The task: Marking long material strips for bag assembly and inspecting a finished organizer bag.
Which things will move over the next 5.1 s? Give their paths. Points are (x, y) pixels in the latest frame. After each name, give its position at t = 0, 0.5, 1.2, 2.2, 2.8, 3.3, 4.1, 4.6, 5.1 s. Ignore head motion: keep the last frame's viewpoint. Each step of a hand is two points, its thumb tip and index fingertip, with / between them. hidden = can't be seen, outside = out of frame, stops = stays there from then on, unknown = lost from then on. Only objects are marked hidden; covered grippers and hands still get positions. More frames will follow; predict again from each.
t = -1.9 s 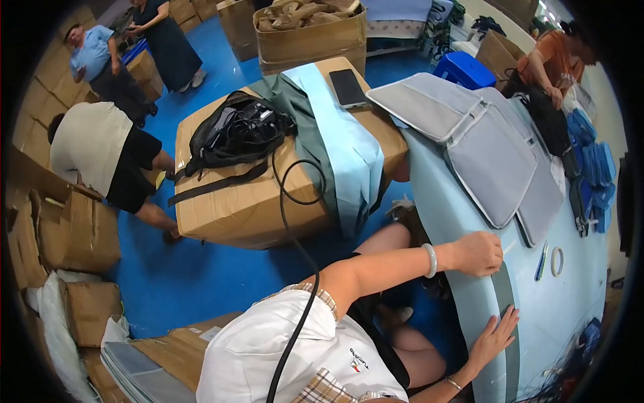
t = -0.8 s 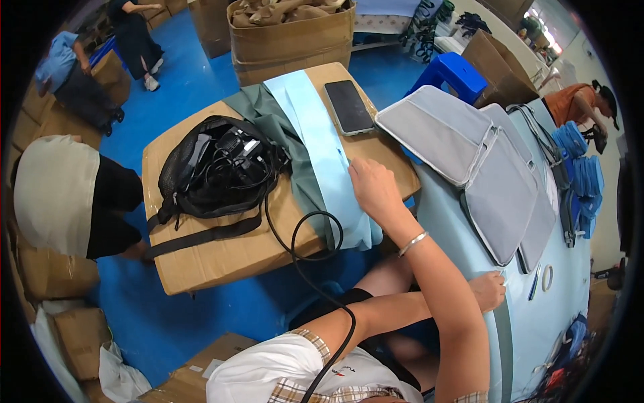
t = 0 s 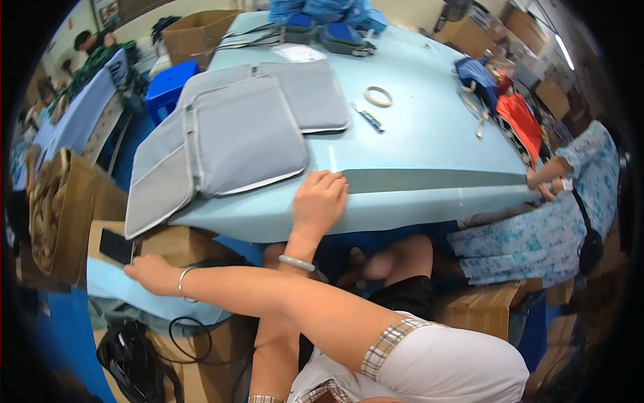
thin white marking pen with blue tip: hidden hidden (458, 171) (451, 193) (481, 181) (471, 174) (465, 171) stops
left hand: (346, 184)/(344, 181) (339, 186)/(339, 182) (323, 187)/(325, 181) (432, 180)/(443, 171) (431, 181)/(443, 175) (434, 184)/(442, 181) stops
right hand: (140, 277)/(138, 276) (121, 279)/(110, 275) (453, 169)/(450, 159) (448, 190)/(446, 184) (480, 174)/(471, 168) (459, 168)/(459, 170) stops

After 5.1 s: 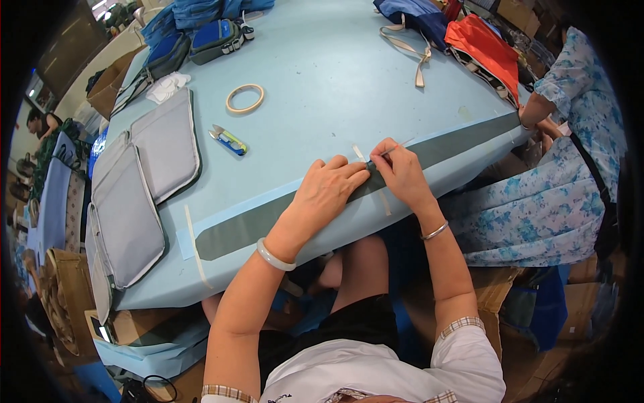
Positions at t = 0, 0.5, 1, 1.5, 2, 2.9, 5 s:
left hand: (347, 186)/(363, 174) (350, 183)/(366, 172) (354, 177)/(372, 165) (358, 174)/(373, 164) (358, 177)/(373, 167) (362, 183)/(380, 177) (361, 183)/(377, 181)

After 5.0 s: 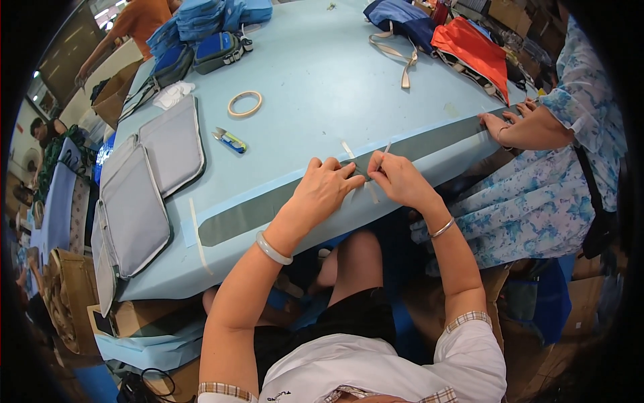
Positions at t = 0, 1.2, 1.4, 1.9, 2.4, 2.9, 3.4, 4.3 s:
thin white marking pen with blue tip: hidden (385, 157) (386, 159) (403, 142) (344, 149) (233, 193) (217, 202) (209, 207)
left hand: (342, 184)/(358, 182) (339, 187)/(357, 182) (339, 187)/(357, 182) (343, 189)/(358, 182) (252, 215)/(263, 199) (200, 243)/(208, 229) (203, 249)/(210, 234) (196, 251)/(206, 234)

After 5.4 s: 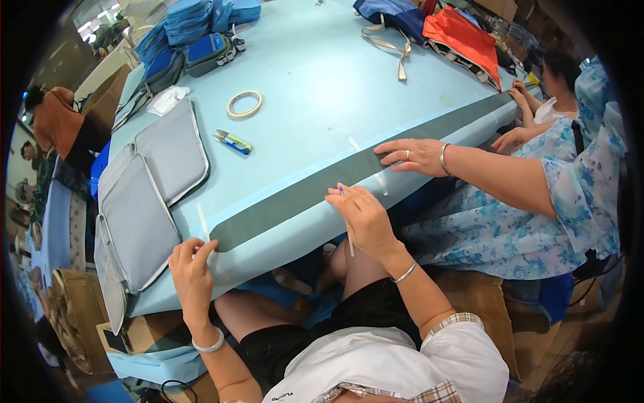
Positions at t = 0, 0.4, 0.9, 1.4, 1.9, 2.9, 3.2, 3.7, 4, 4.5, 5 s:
thin white marking pen with blue tip: (347, 221) (398, 149) (395, 142) (386, 137) (382, 139) (378, 136) (374, 138) (375, 139) (375, 143) (379, 149) (392, 139)
left hand: (201, 257)/(212, 238) (341, 181)/(356, 163) (350, 180)/(363, 164) (351, 181)/(363, 165) (351, 182)/(362, 166) (350, 181)/(362, 167) (349, 183)/(362, 166) stops
right hand: (343, 206)/(331, 195) (375, 154)/(370, 145) (376, 145)/(371, 141) (371, 145)/(371, 144) (367, 145)/(369, 143) (367, 146)/(369, 144) (365, 148)/(369, 145) (368, 153)/(371, 151) (369, 155)/(372, 153) (374, 164)/(377, 162) (379, 156)/(381, 154)

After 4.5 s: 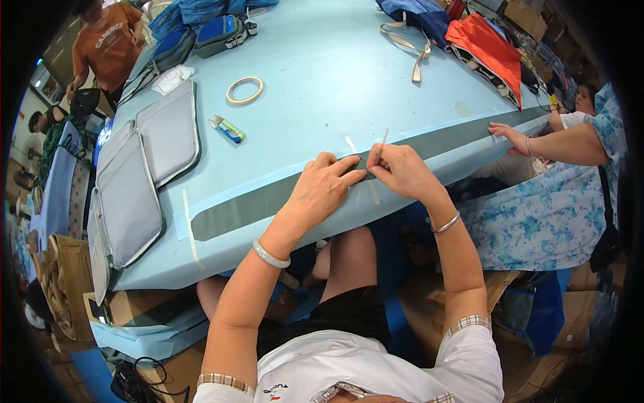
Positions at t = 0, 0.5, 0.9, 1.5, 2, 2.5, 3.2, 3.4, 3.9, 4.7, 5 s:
thin white marking pen with blue tip: (380, 151) (395, 142) (381, 135) (374, 134) (379, 143) (383, 149) (389, 143) (386, 145) (391, 142) (376, 246) (296, 208)
left hand: (342, 184)/(361, 173) (340, 185)/(361, 170) (341, 185)/(359, 173) (342, 184)/(359, 172) (346, 180)/(360, 172) (346, 178)/(360, 170) (346, 179)/(365, 171) (348, 178)/(366, 171) (350, 176)/(368, 169) (256, 201)/(262, 186) (222, 215)/(226, 201)
right hand: (373, 167)/(377, 166) (379, 159)/(382, 157) (368, 146)/(370, 144) (367, 146)/(370, 146) (371, 156)/(374, 155) (376, 164)/(380, 163) (377, 157)/(380, 156) (377, 158)/(380, 156) (383, 158)/(385, 156) (337, 242)/(325, 237) (275, 198)/(264, 194)

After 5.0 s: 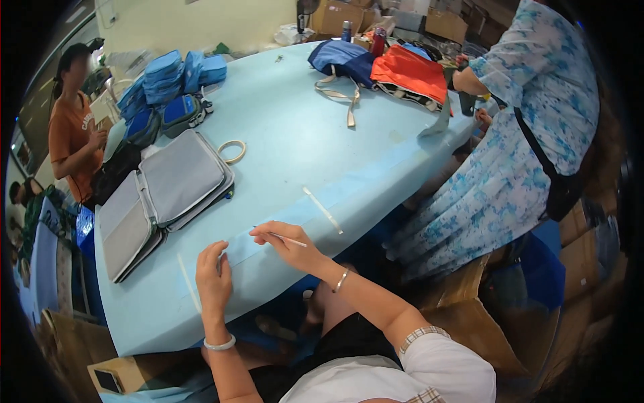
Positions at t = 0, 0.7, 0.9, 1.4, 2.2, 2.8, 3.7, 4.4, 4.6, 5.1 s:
thin white marking pen with blue tip: (281, 238) (263, 253) (263, 258) (270, 266) (269, 257) (276, 254) (273, 258) (278, 252) stops
left hand: (221, 259)/(223, 246) (203, 263)/(206, 256) (204, 266)/(206, 259) (208, 275)/(211, 267) (209, 265)/(212, 260) (213, 266)/(215, 259) (213, 265)/(216, 257) (221, 262)/(224, 253) stops
right hand: (264, 234)/(254, 232) (252, 246)/(243, 242) (253, 252)/(243, 246) (256, 259)/(251, 256) (255, 250)/(250, 246) (259, 248)/(253, 244) (258, 249)/(253, 245) (262, 243)/(257, 241) stops

